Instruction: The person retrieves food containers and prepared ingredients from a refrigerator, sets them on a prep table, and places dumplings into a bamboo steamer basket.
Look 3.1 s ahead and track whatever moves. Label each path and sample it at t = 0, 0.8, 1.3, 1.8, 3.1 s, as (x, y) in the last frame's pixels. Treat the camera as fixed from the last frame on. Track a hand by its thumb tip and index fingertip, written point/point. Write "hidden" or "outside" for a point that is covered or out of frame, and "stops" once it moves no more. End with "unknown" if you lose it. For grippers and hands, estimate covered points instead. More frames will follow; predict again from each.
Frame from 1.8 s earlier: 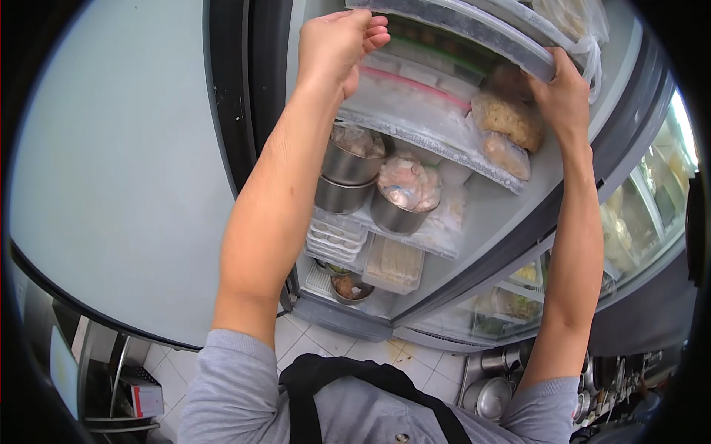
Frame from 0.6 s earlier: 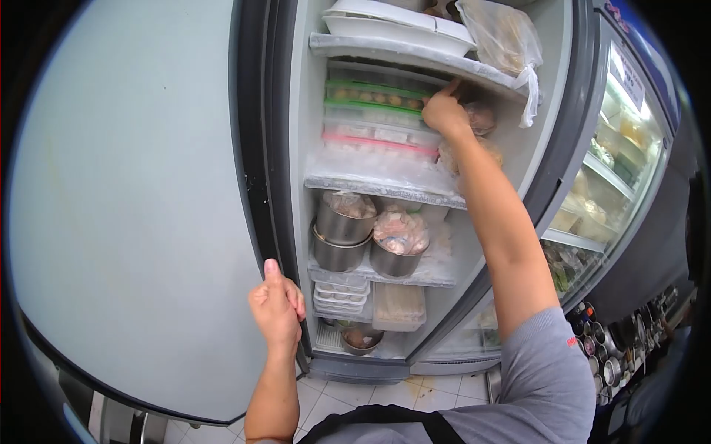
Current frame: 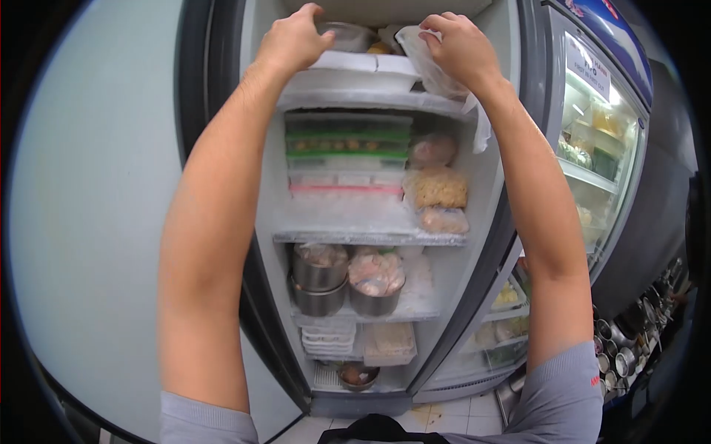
small steel bowl of chopped meat: (344, 38) (326, 122) (328, 203) stops
white foam clamshell box: (353, 72) (353, 72) (341, 70) (332, 66) (326, 75)
translucent plastic bag of food: (439, 64) (463, 68) (457, 63) stops
left hand: (332, 34)/(317, 21) (311, 108)/(291, 91) (320, 194)/(306, 177) (311, 39)/(319, 32) (305, 26)/(311, 29)
right hand: (426, 32)/(429, 29) (408, 54)/(408, 29) (393, 57)/(402, 46) (369, 53)/(384, 55) (300, 71)/(300, 73)

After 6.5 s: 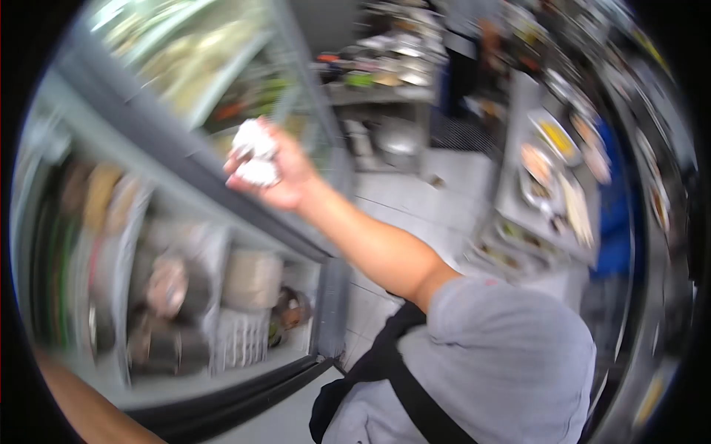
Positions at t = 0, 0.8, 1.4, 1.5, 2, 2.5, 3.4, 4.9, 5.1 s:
handful of white dumplings: (256, 153) (613, 220) (602, 203) (599, 200) stops
right hand: (264, 120)/(243, 139) (610, 217)/(611, 220) (599, 199)/(599, 201) (595, 196)/(598, 197) (614, 202)/(607, 205) (420, 143)/(407, 139) unknown

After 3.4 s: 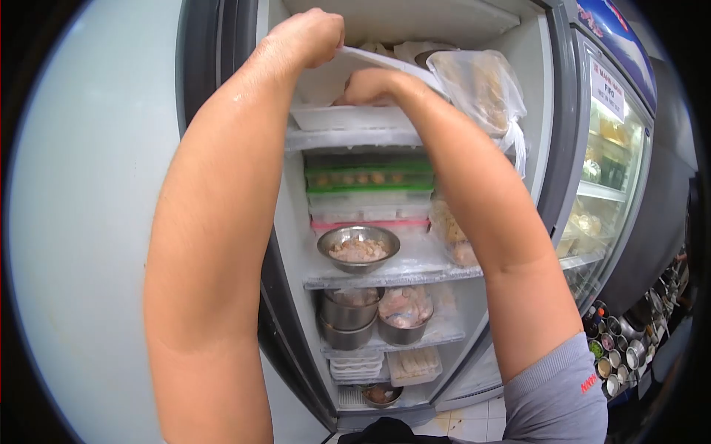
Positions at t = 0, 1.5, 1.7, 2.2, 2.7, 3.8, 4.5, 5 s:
small steel bowl of chopped meat: (359, 248) (359, 248) (359, 248) (367, 249) (400, 67) hidden hidden hidden
white foam clamshell box: (358, 100) (375, 111) (378, 114) (382, 112) (382, 112) hidden hidden hidden
left hand: (323, 50)/(336, 44) (320, 111)/(336, 96) (327, 122)/(336, 93) (369, 272)/(345, 258) (399, 65)/(365, 62) (586, 334)/(586, 311) unknown
right hand: (335, 114)/(344, 102) (429, 108)/(416, 83) (443, 116)/(435, 92) (519, 243)/(515, 222) (571, 326)/(574, 311) unknown

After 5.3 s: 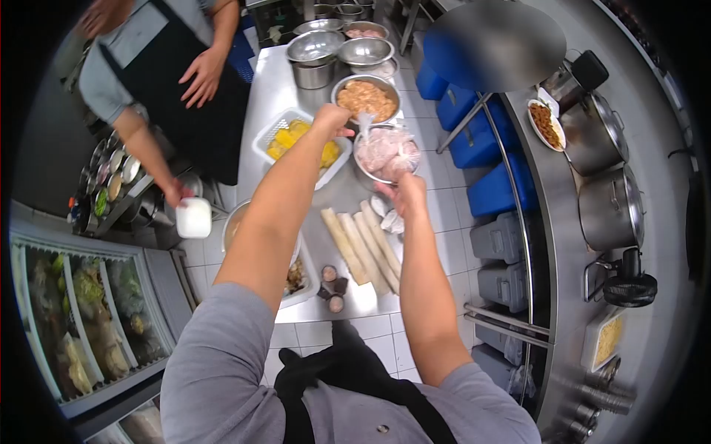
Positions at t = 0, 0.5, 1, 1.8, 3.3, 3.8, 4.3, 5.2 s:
steel pot of bagged pink meat: (387, 154) (393, 149) (381, 176) hidden hidden hidden hidden hidden
steel pot of orange minced meat: (366, 101) (363, 82) (138, 356) outside hidden hidden hidden hidden
steel bowl of peeled shrimp: (235, 225) (235, 225) (235, 225) (235, 225) (235, 225) (235, 225) (235, 225) (119, 425)
white basket of raw prawns: (297, 279) (297, 279) (297, 279) (297, 279) (297, 279) (297, 279) (227, 327) (120, 400)
left hand: (350, 110)/(349, 114) (338, 90)/(333, 94) (145, 366)/(150, 359) outside unknown
right hand: (395, 171)/(390, 167) (395, 165)/(398, 160) (394, 202)/(401, 168) unknown

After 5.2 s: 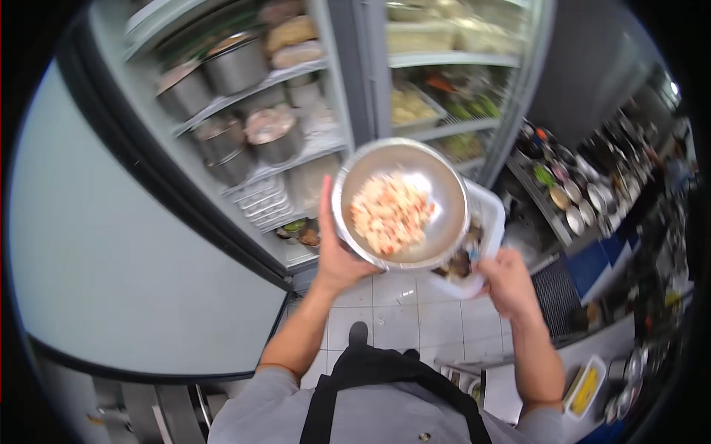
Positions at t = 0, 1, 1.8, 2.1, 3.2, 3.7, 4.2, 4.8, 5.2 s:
steel bowl of peeled shrimp: (400, 204) (166, 45) hidden hidden hidden hidden hidden hidden hidden
white basket of raw prawns: (467, 251) (219, 38) hidden hidden hidden hidden hidden hidden hidden
white basket of yellow rolls: (584, 388) (584, 388) (584, 388) (587, 390) (296, 123) (298, 102) stops
left hand: (400, 265)/(331, 177) (188, 36)/(165, 46) (320, 319)/(315, 326) (321, 320)/(314, 323) (275, 146)/(256, 131) (279, 114)/(257, 100) (281, 121)/(258, 107) (277, 117)/(257, 101) (282, 104)/(269, 99)
right hand: (475, 263)/(466, 262) (244, 6)/(251, 14) (577, 378)/(575, 381) (577, 406)/(578, 402) (335, 120)/(335, 125) (316, 100)/(320, 96) (326, 115)/(333, 124) (301, 117)/(309, 101) (304, 110)/(294, 102)

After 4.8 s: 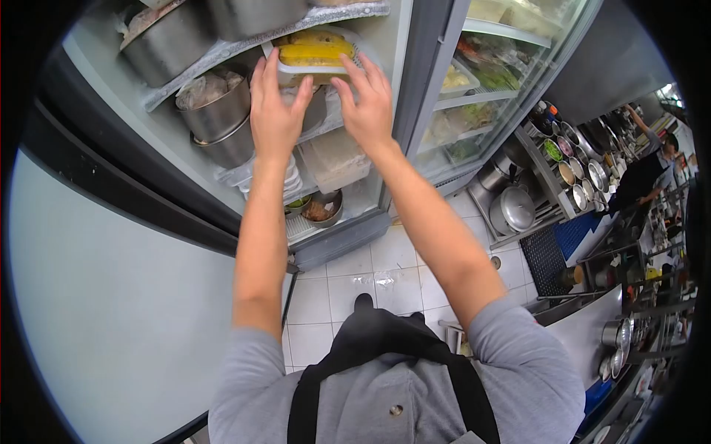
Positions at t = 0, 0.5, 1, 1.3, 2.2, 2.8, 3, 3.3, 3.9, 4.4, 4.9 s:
grey refrigerator door: (117, 311) (117, 311) (117, 311) (117, 311) (321, 334) (550, 364) (535, 337) (564, 391) stops
bunch of short seaweed rolls: (534, 390) (534, 390) (534, 390) (534, 390) (534, 390) (537, 391) (536, 390) (545, 392) outside (543, 442) (539, 421)
left hand: (308, 78)/(275, 52) (310, 58)/(284, 50) (308, 74)/(275, 50) (315, 209)/(305, 199) (353, 347)/(347, 346) (457, 195)/(474, 165) (422, 144)/(431, 110) (484, 183)/(475, 166) (545, 415)/(564, 387) (539, 408)/(557, 382) (541, 401)/(555, 376)
right hand: (343, 79)/(359, 56) (335, 67)/(323, 55) (337, 74)/(330, 57) (366, 166)/(368, 144) (521, 360)/(527, 352) (530, 385)/(538, 383) (529, 386)/(535, 383) (543, 389)/(546, 387) outside (549, 440)/(549, 435) (547, 416)/(544, 412)

